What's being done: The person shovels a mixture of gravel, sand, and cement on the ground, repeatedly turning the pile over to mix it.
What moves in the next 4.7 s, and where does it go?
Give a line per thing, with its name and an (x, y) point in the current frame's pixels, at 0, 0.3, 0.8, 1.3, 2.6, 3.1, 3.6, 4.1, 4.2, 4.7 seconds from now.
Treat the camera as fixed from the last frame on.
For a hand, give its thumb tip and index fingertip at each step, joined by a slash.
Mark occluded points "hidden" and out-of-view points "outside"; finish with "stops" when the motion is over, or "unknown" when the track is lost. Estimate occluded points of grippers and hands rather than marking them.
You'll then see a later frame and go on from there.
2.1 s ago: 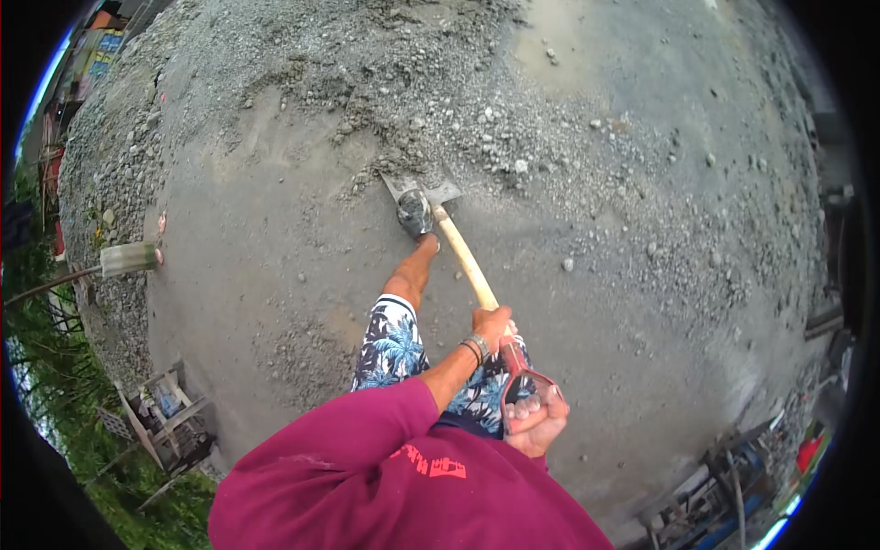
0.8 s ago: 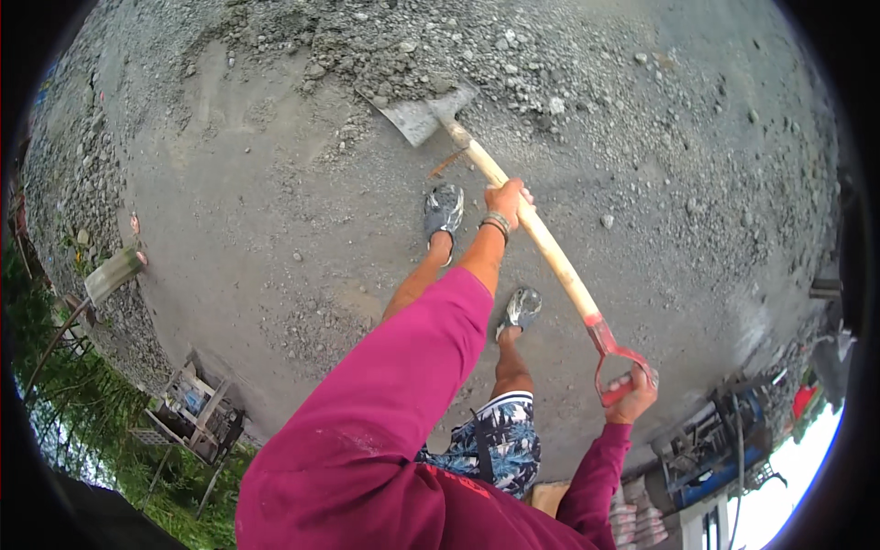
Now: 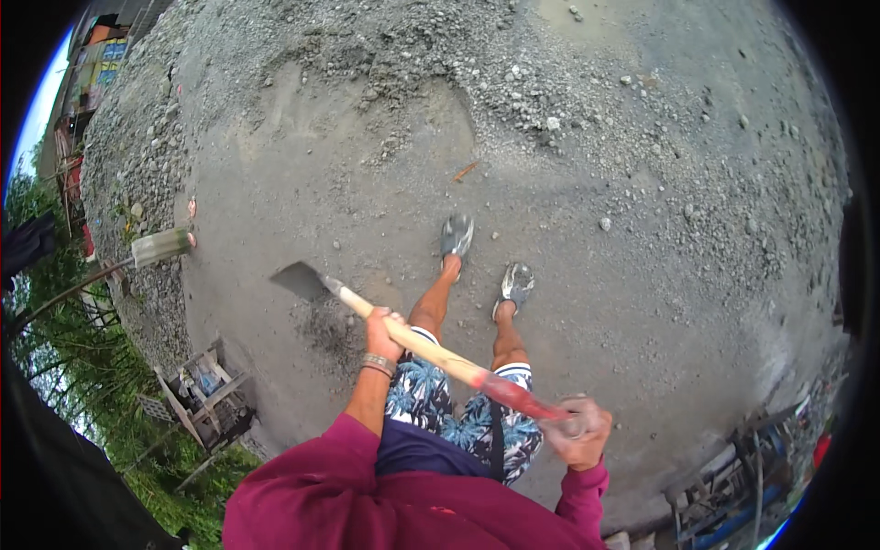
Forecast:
shovel with wooden shaft and red handle: (419, 345) (470, 310) (466, 271) (460, 173) (448, 186) (354, 313) (450, 302) (433, 289) (432, 290) (417, 281)
left hand: (386, 307)/(386, 315) (480, 291)/(477, 295) (489, 291)/(487, 295) (479, 192)/(478, 197) (444, 160)/(443, 164) (328, 291)/(326, 298) (467, 293)/(465, 297) (444, 260)/(443, 265) (442, 267)/(442, 271) (430, 263)/(426, 266)
right hand: (539, 428)/(557, 402) (561, 468)/(564, 438) (529, 424)/(533, 399) (534, 272)/(538, 257) (575, 300)/(577, 302) (458, 365)/(462, 344) (521, 479)/(535, 454) (458, 434)/(479, 414) (466, 442)/(484, 424) (460, 434)/(471, 419)

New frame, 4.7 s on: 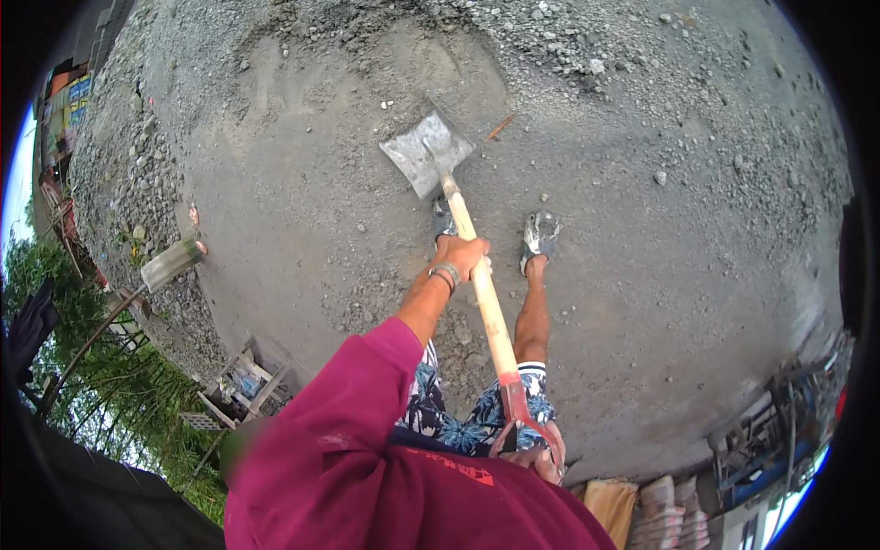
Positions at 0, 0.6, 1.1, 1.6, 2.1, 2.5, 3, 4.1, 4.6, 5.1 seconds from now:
shovel with wooden shaft and red handle: (481, 278) (379, 196) (439, 221) (435, 178) (380, 89) (415, 90) (423, 103) (335, 191) (349, 22) (285, 148)
large grey stone: hidden hidden hidden hidden hidden hidden outside (302, 12) (302, 12) (168, 179)
left hand: (487, 247)/(482, 250) (391, 142)/(388, 148) (465, 216)/(465, 224) (482, 230)/(480, 238) (417, 108)/(419, 115) (427, 76)/(430, 88) (430, 84)/(428, 89) (338, 162)/(336, 169) outside/(363, 0) (296, 132)/(297, 139)
right hand: (555, 455)/(560, 431) (438, 353)/(437, 321) (518, 399)/(508, 381) (537, 367)/(526, 339) (437, 181)/(448, 164) (506, 211)/(507, 213) (538, 247)/(540, 249) (555, 326)/(570, 339) (422, 172)/(434, 175) (387, 196)/(410, 197)

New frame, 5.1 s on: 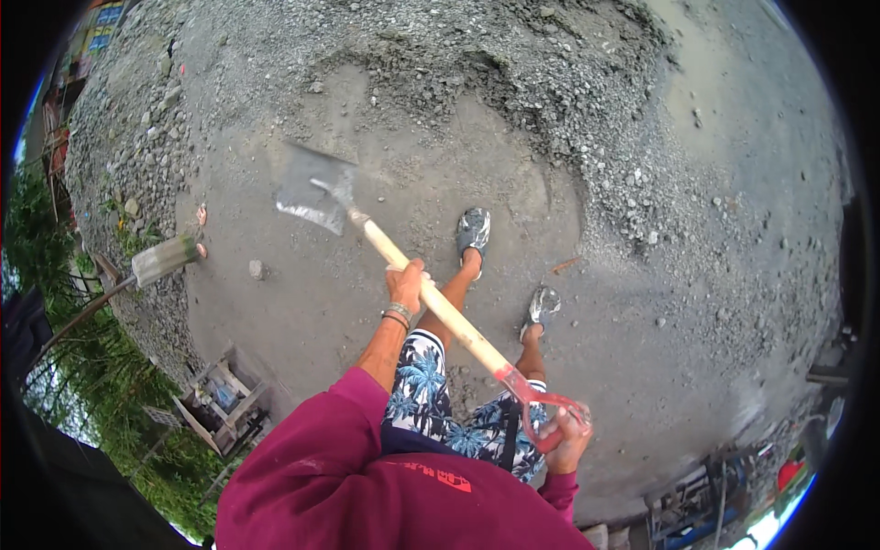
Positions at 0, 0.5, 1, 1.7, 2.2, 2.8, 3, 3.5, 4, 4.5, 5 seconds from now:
shovel with wooden shaft and red handle: (433, 298) (549, 310) (539, 297) (536, 245) (522, 185) (522, 166) (511, 193) (471, 403) (536, 315) (545, 275) (531, 225)
large grey stone: (257, 269) (289, 402) hidden hidden hidden hidden hidden hidden hidden hidden hidden
left hand: (421, 259)/(418, 264) (565, 311)/(562, 317) (561, 326)/(558, 330) (555, 269)/(554, 275) (534, 192)/(534, 201) (500, 131)/(499, 136) (462, 153)/(460, 162) (385, 367)/(385, 372) (540, 285)/(535, 288) (555, 281)/(552, 290) (543, 234)/(539, 240)
right hand: (563, 412)/(565, 403) (616, 418)/(611, 403) (606, 428)/(604, 404) (600, 374)/(600, 345) (602, 288)/(604, 284) (666, 281)/(667, 281) (687, 279)/(693, 279) (625, 420)/(634, 409) (602, 471)/(599, 452) (598, 417)/(597, 400) (589, 365)/(590, 349)

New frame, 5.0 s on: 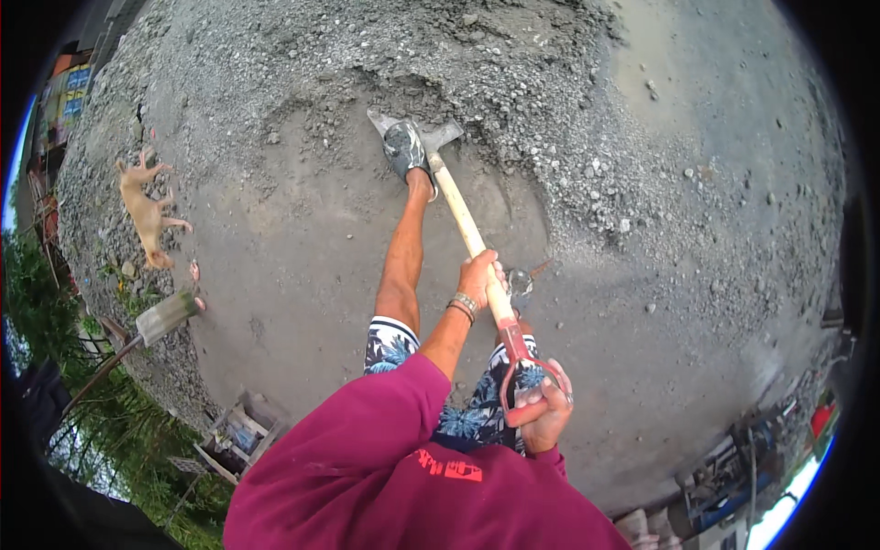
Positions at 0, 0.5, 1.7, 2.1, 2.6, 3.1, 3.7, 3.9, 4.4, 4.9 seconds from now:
shovel with wooden shaft and red handle: (476, 247) (485, 231) (451, 294) (397, 408) (433, 278) (397, 232) (356, 158) (381, 170) (411, 160) (403, 175)
left hand: (494, 253)/(492, 259) (506, 237)/(505, 240) (401, 250)/(401, 259) (356, 378)/(357, 382) (440, 245)/(439, 250) (440, 249)/(440, 255) (397, 168)/(396, 172) (414, 181)/(416, 188) (400, 132)/(401, 138) (368, 155)/(366, 166)
right hand: (549, 383)/(553, 364) (569, 355)/(570, 349) (619, 360)/(631, 364) (516, 442)/(523, 428) (528, 416)/(533, 390) (488, 364)/(489, 341) (428, 226)/(430, 210) (469, 243)/(472, 235) (528, 232)/(530, 238) (581, 195)/(596, 206)

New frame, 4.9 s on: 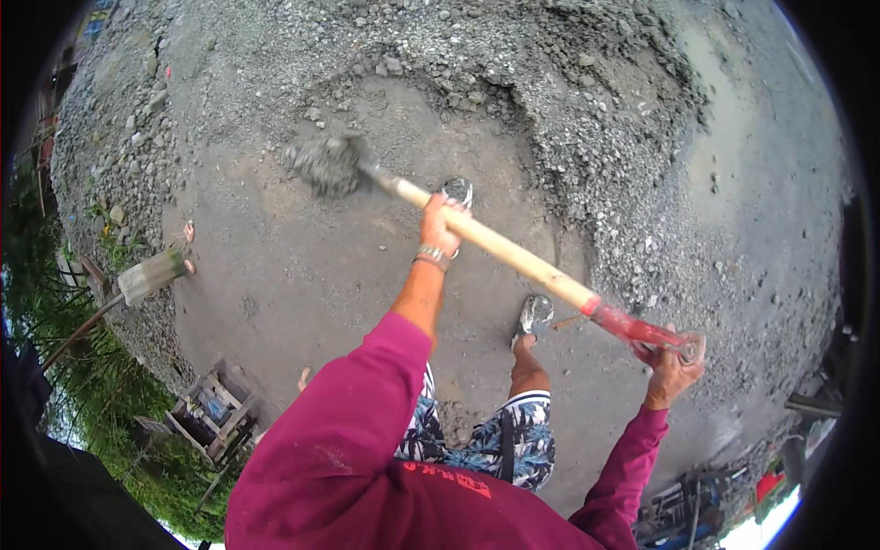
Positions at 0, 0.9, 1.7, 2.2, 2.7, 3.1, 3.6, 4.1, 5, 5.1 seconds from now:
shovel with wooden shaft and red handle: (502, 249) (548, 372) (571, 269) (540, 330) (526, 311) (539, 228) (513, 205) (526, 204) (409, 401) (415, 370)
left hand: (447, 195)/(443, 206) (546, 325)/(541, 328) (565, 258)/(562, 264) (545, 334)/(543, 336) (535, 307)/(531, 311) (556, 222)/(553, 227) (514, 170)/(511, 176) (504, 159)/(502, 165) (369, 363)/(373, 364) (393, 326)/(394, 331)
right hand: (668, 334)/(675, 346) (603, 493)/(604, 473) (645, 414)/(647, 380) (593, 469)/(596, 443) (579, 454)/(585, 426) (624, 357)/(628, 335) (606, 360)/(609, 362) (674, 362)/(679, 368) (590, 443)/(597, 417) (582, 467)/(581, 435)

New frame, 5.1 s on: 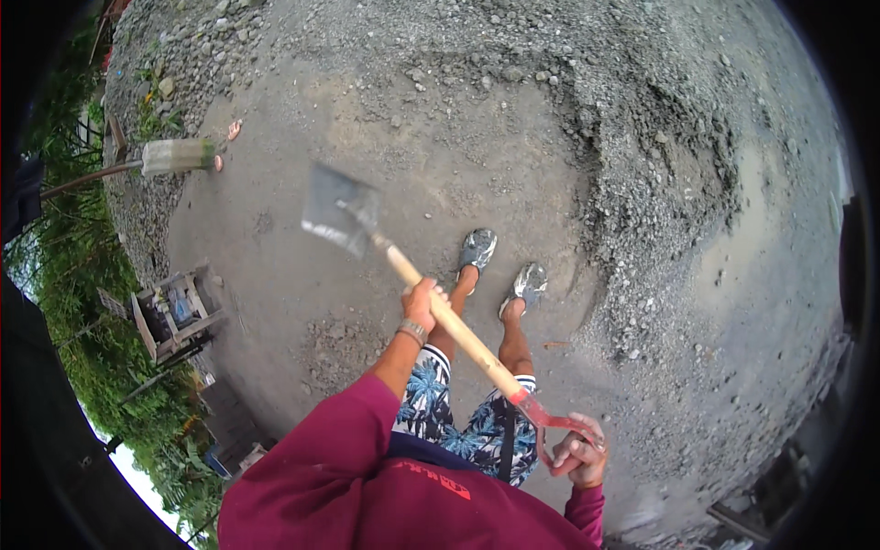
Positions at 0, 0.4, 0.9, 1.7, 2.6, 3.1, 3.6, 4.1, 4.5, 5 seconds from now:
shovel with wooden shaft and red handle: (450, 320) (481, 272) (406, 191) (396, 99) (409, 120) (423, 107) (328, 275) (416, 257) (449, 190) (435, 121)
left hand: (431, 280)/(429, 285) (491, 251)/(489, 256) (437, 207)/(436, 212) (426, 112)/(426, 118) (422, 106)/(423, 115) (417, 88)/(417, 92) (307, 258)/(304, 269) (423, 235)/(421, 240) (471, 205)/(471, 212) (461, 149)/(458, 153)
right hand: (576, 439)/(576, 415) (547, 400)/(546, 380) (458, 306)/(463, 288) (444, 134)/(448, 130) (480, 194)/(489, 193) (535, 169)/(544, 171) (420, 286)/(430, 256) (521, 412)/(525, 393) (505, 290)/(502, 281) (493, 205)/(493, 195)

